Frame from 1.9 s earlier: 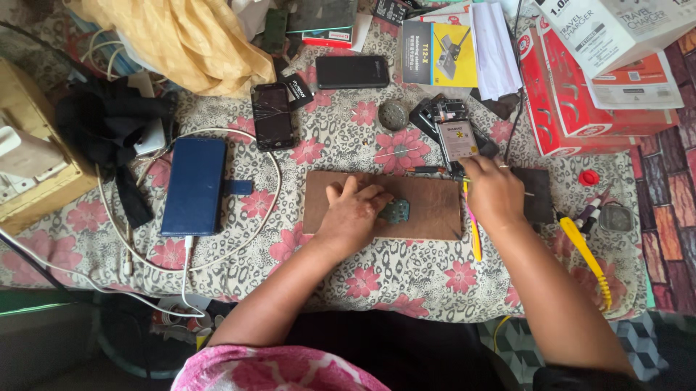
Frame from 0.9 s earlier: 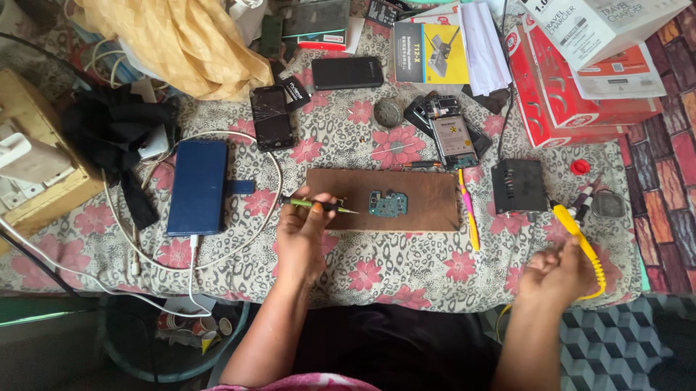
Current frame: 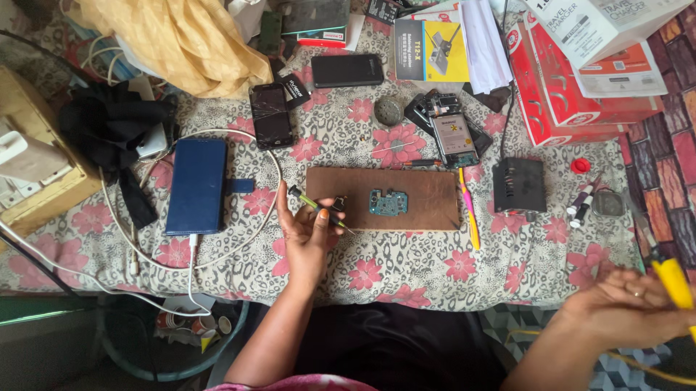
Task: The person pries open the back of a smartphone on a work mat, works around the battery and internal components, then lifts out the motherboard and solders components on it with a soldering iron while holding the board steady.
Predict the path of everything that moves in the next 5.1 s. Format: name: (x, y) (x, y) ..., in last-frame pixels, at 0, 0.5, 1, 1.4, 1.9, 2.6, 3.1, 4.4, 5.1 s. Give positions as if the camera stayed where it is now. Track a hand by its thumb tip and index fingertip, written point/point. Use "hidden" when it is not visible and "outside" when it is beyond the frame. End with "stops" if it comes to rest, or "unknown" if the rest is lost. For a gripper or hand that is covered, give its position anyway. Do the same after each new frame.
yellow soldering iron: (673, 282) (504, 194) (479, 207) (472, 208) (471, 207) (466, 204) (459, 202) stops
black and green precision screwdriver: (321, 210) (334, 191) (343, 200) stops
left hand: (326, 214)/(279, 185) (348, 200)/(297, 175) (358, 202)/(313, 180) (359, 198)/(317, 182) (356, 198)/(320, 181) (356, 195)/(318, 179) (356, 195)/(316, 179) (356, 196)/(315, 181) (357, 202)/(319, 182)
right hand: outside/(647, 293) (493, 196)/(508, 181) (477, 199)/(476, 197) (466, 202)/(467, 199) (467, 198)/(467, 198) (459, 196)/(461, 192) (451, 198)/(454, 192) stops

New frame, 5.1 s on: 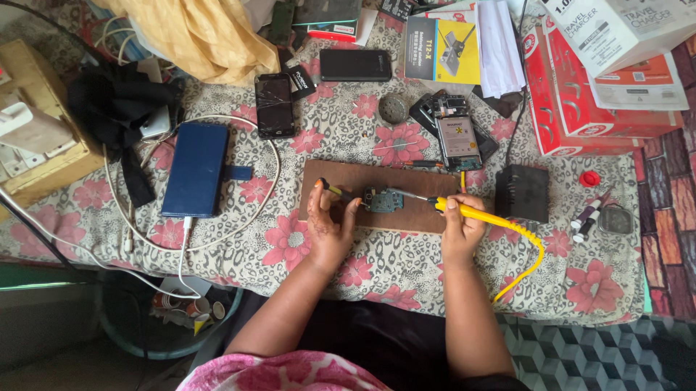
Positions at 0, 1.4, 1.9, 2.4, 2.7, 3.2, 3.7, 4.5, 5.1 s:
left hand: (358, 199)/(320, 176) (356, 195)/(322, 177) (356, 195)/(322, 178) (355, 195)/(321, 174) (356, 195)/(318, 173) (353, 193)/(316, 177) (354, 193)/(317, 177) (354, 191)/(307, 170) (354, 191)/(308, 169)
right hand: (452, 204)/(456, 199) (467, 199)/(469, 197) (468, 203)/(471, 202) (465, 199)/(467, 198) (459, 201)/(461, 198) (455, 203)/(455, 200) (453, 202)/(454, 199) (442, 210)/(448, 207) (456, 197)/(459, 194)

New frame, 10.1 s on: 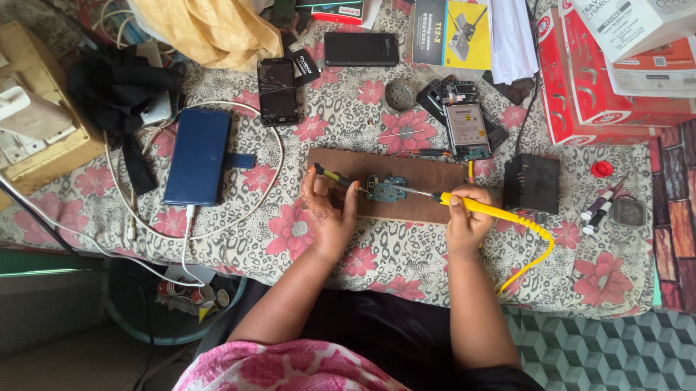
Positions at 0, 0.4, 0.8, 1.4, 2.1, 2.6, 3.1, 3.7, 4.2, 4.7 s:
yellow soldering iron: (464, 203) (465, 201) (470, 198) (459, 200) (456, 201) (453, 206) (450, 207) (459, 201) stops
right hand: (454, 197)/(460, 195) (457, 195)/(461, 192) (465, 193)/(465, 188) (452, 196)/(452, 190) (448, 199)/(450, 193) (445, 203)/(447, 198) (442, 205)/(444, 200) (453, 197)/(453, 191) (447, 199)/(448, 192) (446, 199)/(447, 192)

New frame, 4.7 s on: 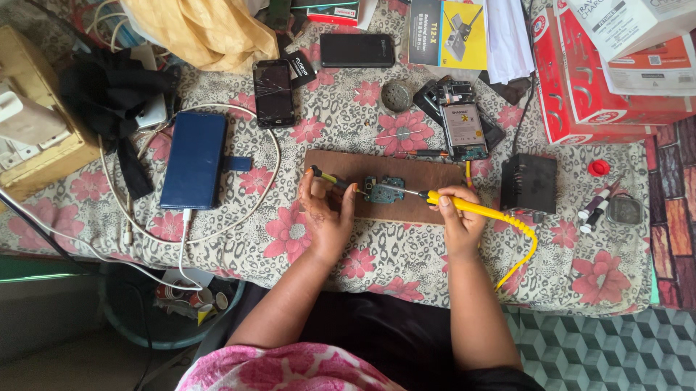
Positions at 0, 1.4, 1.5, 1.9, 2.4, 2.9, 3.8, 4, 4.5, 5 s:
right hand: (444, 199)/(445, 192) (446, 199)/(447, 190) (445, 199)/(446, 191) (443, 199)/(444, 191) (441, 199)/(443, 191) (439, 202)/(441, 195) (438, 204)/(440, 196) (438, 204)/(440, 197) (458, 198)/(459, 191) (443, 202)/(444, 194)

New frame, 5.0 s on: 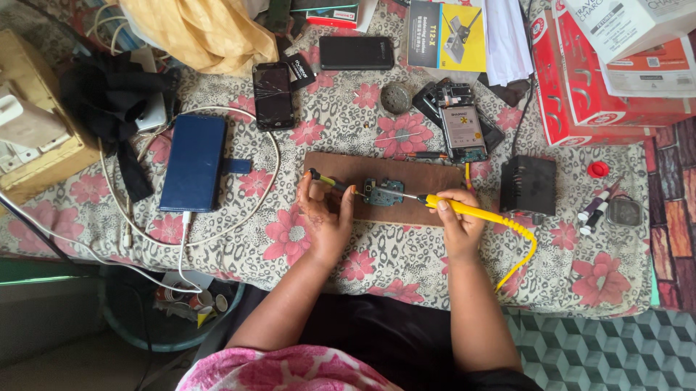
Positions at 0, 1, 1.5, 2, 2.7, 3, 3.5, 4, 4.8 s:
right hand: (442, 204)/(444, 196) (439, 205)/(441, 197) (441, 203)/(443, 194) (441, 202)/(442, 194) (439, 204)/(440, 196) (437, 205)/(439, 197) (435, 208)/(438, 200) (458, 199)/(456, 191) (440, 203)/(441, 196)

